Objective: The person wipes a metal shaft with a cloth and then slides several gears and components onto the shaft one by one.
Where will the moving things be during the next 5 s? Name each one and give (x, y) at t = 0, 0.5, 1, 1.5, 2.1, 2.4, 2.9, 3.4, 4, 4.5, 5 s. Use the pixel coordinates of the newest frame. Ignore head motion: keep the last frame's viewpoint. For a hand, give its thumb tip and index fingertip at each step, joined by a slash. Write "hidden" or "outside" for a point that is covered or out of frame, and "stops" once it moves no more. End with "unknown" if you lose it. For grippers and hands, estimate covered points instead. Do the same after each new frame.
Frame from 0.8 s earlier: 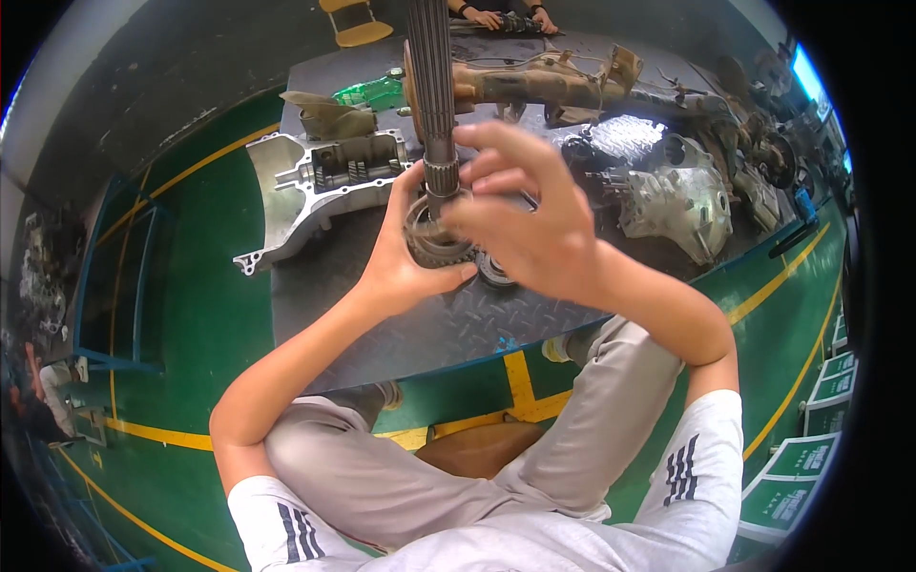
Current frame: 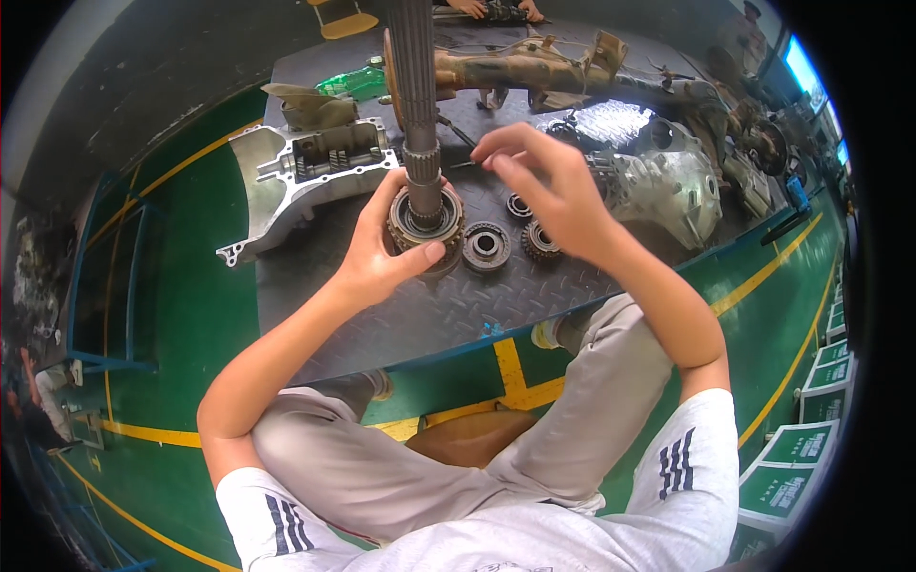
splined metal shaft with gears: (422, 160) (429, 162) (412, 155) (398, 137) (419, 158) (432, 159) (425, 121) (466, 130) (458, 160) (479, 187) (461, 174)
internally toothed sleeve ring: (487, 247) (484, 250) (498, 200) outside outside (162, 46) (49, 163) (409, 170) (404, 198) (421, 208) (432, 200)
toothed synchronizer hub: (487, 245) (486, 246) (498, 197) hidden hidden hidden (214, 244) (447, 174) (429, 205) (442, 226) (441, 218)
left hand: (443, 250)/(437, 176) (446, 249)/(444, 177) (435, 240)/(435, 171) (427, 220)/(429, 162) (440, 239)/(436, 177) (449, 247)/(447, 179) (441, 245)/(434, 182) (455, 249)/(442, 162) (454, 266)/(449, 173) (462, 292)/(457, 188) (451, 277)/(459, 183)
right hand: (487, 186)/(481, 156) (494, 278)/(486, 242) (499, 226)/(513, 212) outside/(466, 5) outside outside (334, 56)/outside (443, 209)/(443, 107) (443, 251)/(417, 129) (461, 272)/(429, 141) (452, 279)/(433, 128)

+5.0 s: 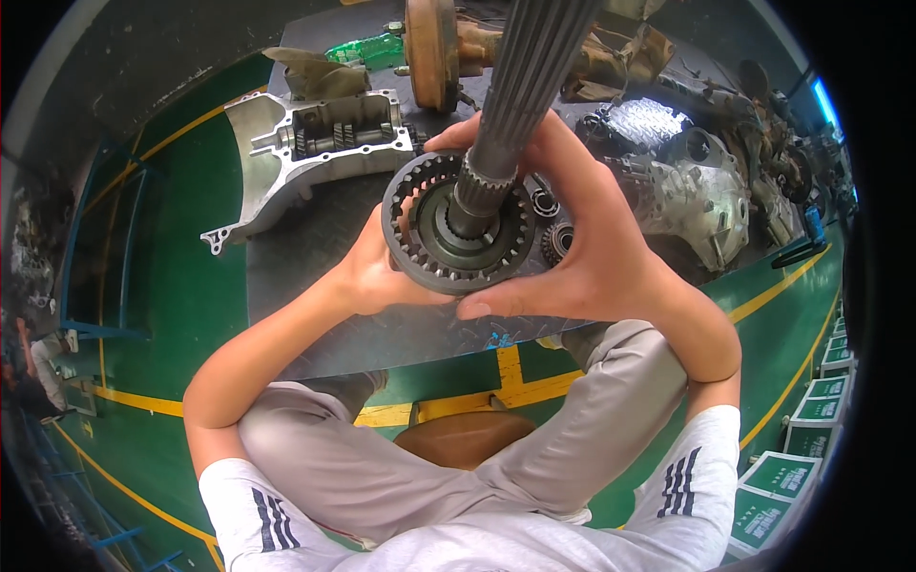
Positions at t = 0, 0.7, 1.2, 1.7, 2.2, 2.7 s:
splined metal shaft with gears: (488, 172) (461, 185) (478, 202) (450, 197) (446, 197) (440, 191)
internally toothed sleeve ring: (458, 222) (447, 231) (457, 240) (452, 234) (450, 241) (447, 248)
toothed synchronizer hub: (461, 227) (448, 242) (453, 252) (446, 246) stops
left hand: (464, 297)/(484, 181) (443, 280)/(473, 197) (437, 315)/(484, 216) (435, 310)/(470, 206) (425, 310)/(466, 207) (426, 342)/(456, 189)
right hand: (469, 310)/(464, 116) (475, 301)/(441, 120) (504, 305)/(425, 140) (490, 302)/(426, 126) (480, 312)/(433, 139) (481, 297)/(437, 188)

